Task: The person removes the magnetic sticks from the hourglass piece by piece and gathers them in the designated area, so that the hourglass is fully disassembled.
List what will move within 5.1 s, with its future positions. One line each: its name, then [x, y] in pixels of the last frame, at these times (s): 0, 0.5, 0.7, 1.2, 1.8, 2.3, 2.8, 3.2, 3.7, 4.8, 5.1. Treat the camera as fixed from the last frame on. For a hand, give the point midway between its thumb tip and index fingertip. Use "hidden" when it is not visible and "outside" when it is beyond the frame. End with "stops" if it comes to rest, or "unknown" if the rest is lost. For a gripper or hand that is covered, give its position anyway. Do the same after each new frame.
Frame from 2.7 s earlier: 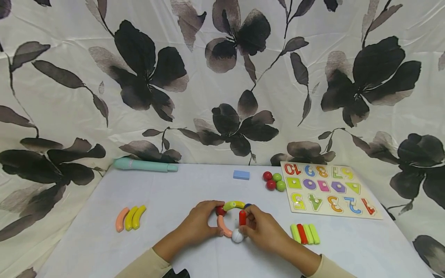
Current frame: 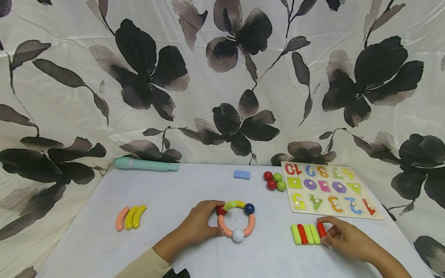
lime green straight magnetic stick: [230, 205] [230, 205] [230, 205] [230, 205] [230, 205] [231, 206] [237, 206] [264, 202] [294, 205] [330, 226] [329, 234]
left hand: [219, 216] [219, 216] [219, 216] [218, 207] stops
right hand: [310, 230] [309, 231] [310, 228] [286, 209] [237, 207] [226, 207] [232, 206] [257, 201] [286, 203] [319, 218] [315, 225]

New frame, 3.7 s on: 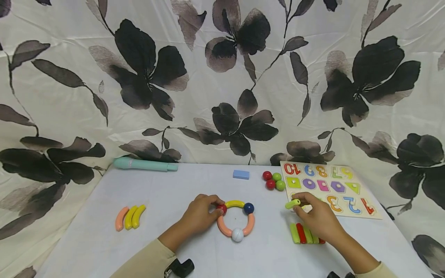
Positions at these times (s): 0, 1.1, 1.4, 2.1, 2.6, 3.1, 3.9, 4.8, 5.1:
lime green straight magnetic stick: [293, 204] [329, 225] [328, 233] stops
dark blue magnetic ball: [248, 208] [248, 208] [248, 208] [247, 204] [243, 200] stops
pink curved magnetic stick: [250, 225] [250, 225] [250, 225] [251, 219] [251, 212] hidden hidden hidden hidden
white magnetic ball: [237, 236] [237, 236] [237, 236] [242, 232] [246, 227] hidden hidden hidden hidden
right hand: [285, 203] [318, 217] [314, 224] [303, 213] [249, 216] [234, 209] stops

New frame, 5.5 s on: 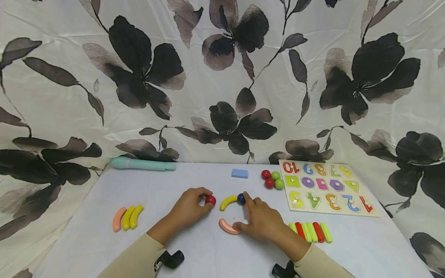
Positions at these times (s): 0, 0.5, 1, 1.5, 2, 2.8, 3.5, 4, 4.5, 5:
red magnetic ball: [210, 201] [202, 179] stops
yellow curved magnetic stick: [228, 201] [228, 201] [228, 201] [226, 203] [221, 208] [217, 217] [202, 210] [181, 209] [162, 212] [149, 215]
dark blue magnetic ball: [241, 198] [241, 198] [241, 198] [240, 199] [234, 201] [228, 204] stops
pink curved magnetic stick: [227, 228] [227, 228] [227, 228] [229, 231] [230, 235] [232, 240] stops
left hand: [206, 199] [197, 177] [194, 174] [196, 176] [212, 203] [215, 216] [200, 211] [179, 209] [161, 212] [148, 215]
right hand: [232, 209] [232, 209] [232, 209] [233, 211] [230, 214] [233, 219] stops

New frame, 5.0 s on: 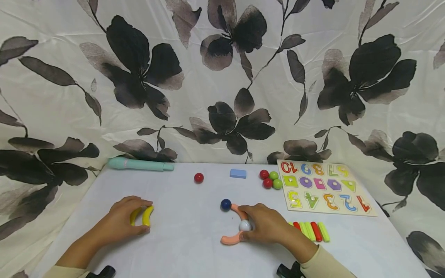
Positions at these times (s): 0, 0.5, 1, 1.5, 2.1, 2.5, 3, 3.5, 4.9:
dark blue magnetic ball: [225, 205] [225, 205] [225, 205] [225, 205] [222, 208] [220, 208] [214, 200] [191, 179] [188, 176]
left hand: [147, 215] [141, 218] [155, 211] [204, 213] [219, 208] [216, 207] [209, 198] [187, 179] [179, 173]

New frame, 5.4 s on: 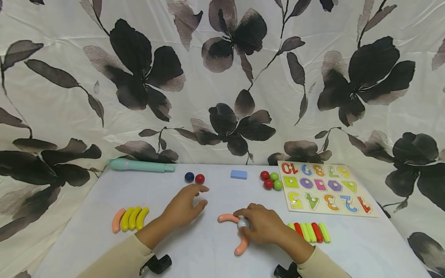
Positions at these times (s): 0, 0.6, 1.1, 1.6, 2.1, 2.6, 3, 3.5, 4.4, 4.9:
pink curved magnetic stick: [227, 218] [229, 232] [227, 233] [220, 236] [217, 233] [190, 220] [170, 215] [154, 215] [148, 219] [148, 219]
pink curved magnetic stick: [243, 246] [257, 244] stops
left hand: [201, 195] [227, 229] [225, 234] [217, 235] [216, 232] [190, 217] [171, 213] [155, 213] [159, 215] [205, 228]
right hand: [230, 222] [233, 217] [237, 221] [237, 221] [237, 222] [237, 222] [237, 223] [237, 223] [238, 222] [240, 226]

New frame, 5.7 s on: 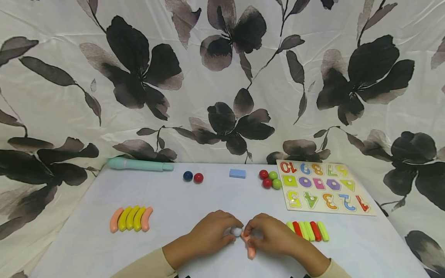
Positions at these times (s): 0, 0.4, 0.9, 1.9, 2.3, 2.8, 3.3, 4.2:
white magnetic ball: [236, 231] [233, 228] [209, 203] [178, 179] [176, 177] [176, 176] [171, 176] [171, 176]
left hand: [233, 231] [228, 228] [205, 202] [174, 176] [172, 174] [172, 174] [190, 189] [241, 246]
right hand: [240, 238] [238, 242] [237, 242] [237, 242] [237, 242] [237, 242] [236, 239] [247, 231]

